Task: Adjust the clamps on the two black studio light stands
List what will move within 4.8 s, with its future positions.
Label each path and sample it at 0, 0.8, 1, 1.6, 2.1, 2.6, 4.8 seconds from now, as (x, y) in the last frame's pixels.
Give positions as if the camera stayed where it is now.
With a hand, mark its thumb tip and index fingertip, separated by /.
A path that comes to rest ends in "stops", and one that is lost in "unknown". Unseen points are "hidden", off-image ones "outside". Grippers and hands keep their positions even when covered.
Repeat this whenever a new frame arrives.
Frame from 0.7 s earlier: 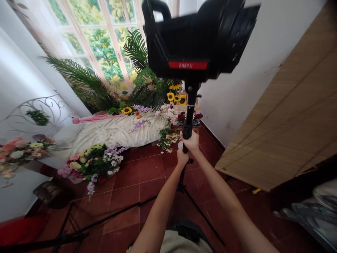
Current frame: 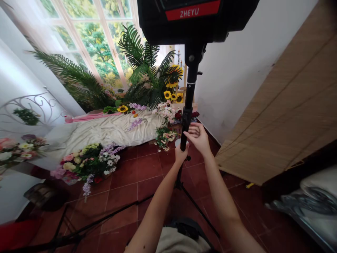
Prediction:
black ZHEYU studio light on stand: (191, 84) (189, 84) (190, 83) (189, 83) (190, 83) (190, 82) (176, 154)
left hand: (188, 145)/(187, 148) (190, 145)/(186, 150) (190, 145)/(187, 150) (190, 145)/(187, 149) (190, 144)/(187, 149) (190, 145)/(187, 149) outside
right hand: (186, 134)/(190, 126) (188, 162)/(190, 162) (188, 160)/(188, 164) (194, 156)/(187, 162) (192, 156)/(188, 161) (192, 158)/(189, 161) unknown

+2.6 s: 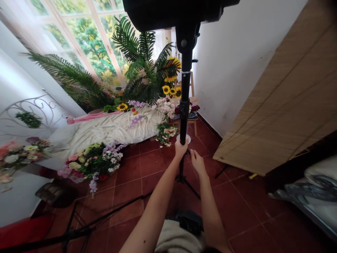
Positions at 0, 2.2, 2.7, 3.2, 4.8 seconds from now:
black ZHEYU studio light on stand: (186, 73) (175, 149) hidden hidden hidden
left hand: (188, 139)/(186, 143) outside outside unknown

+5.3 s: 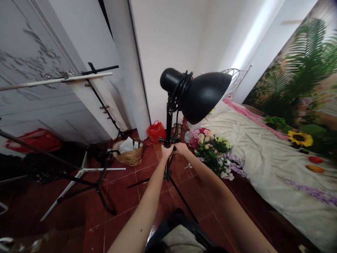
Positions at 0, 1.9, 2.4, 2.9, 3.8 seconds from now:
black dome lamp on stand: (170, 111) (169, 108) (171, 64) (171, 65) hidden
right hand: (175, 151)/(174, 148) (162, 141)/(164, 141) (160, 123)/(164, 123) (176, 152)/(174, 146) (175, 148)/(172, 145)

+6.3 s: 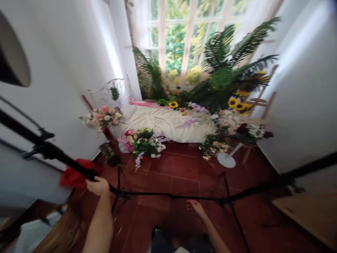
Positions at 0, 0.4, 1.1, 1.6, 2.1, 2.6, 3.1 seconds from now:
black ZHEYU studio light on stand: (326, 162) (326, 162) outside outside outside outside outside
black dome lamp on stand: (5, 119) (120, 181) hidden hidden hidden hidden hidden
left hand: (100, 177)/(90, 180) (194, 176)/(194, 177) outside/(329, 176) (324, 169)/(317, 171) (325, 169)/(318, 171) (323, 171)/(318, 173) (336, 180)/(323, 174)
right hand: (190, 200)/(190, 202) (285, 204)/(280, 204) (336, 189)/outside (331, 191)/outside (334, 189)/(319, 189) outside outside

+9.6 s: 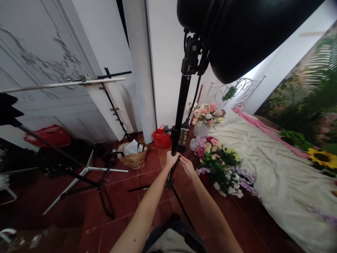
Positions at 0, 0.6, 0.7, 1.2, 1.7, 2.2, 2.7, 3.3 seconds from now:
black dome lamp on stand: (186, 77) (184, 77) (183, 79) (180, 81) (182, 80) (189, 52) (178, 122) (176, 123)
left hand: (178, 154)/(177, 156) (179, 154)/(178, 156) (179, 154)/(177, 156) (179, 154)/(177, 156) (180, 154)/(177, 156) (179, 162)/(176, 159) unknown
right hand: (181, 159)/(179, 156) (182, 158)/(180, 158) (182, 160)/(179, 159) (187, 168)/(183, 167) (169, 138)/(176, 131) (171, 128)/(176, 122) (169, 152)/(171, 153) (184, 156)/(180, 154)

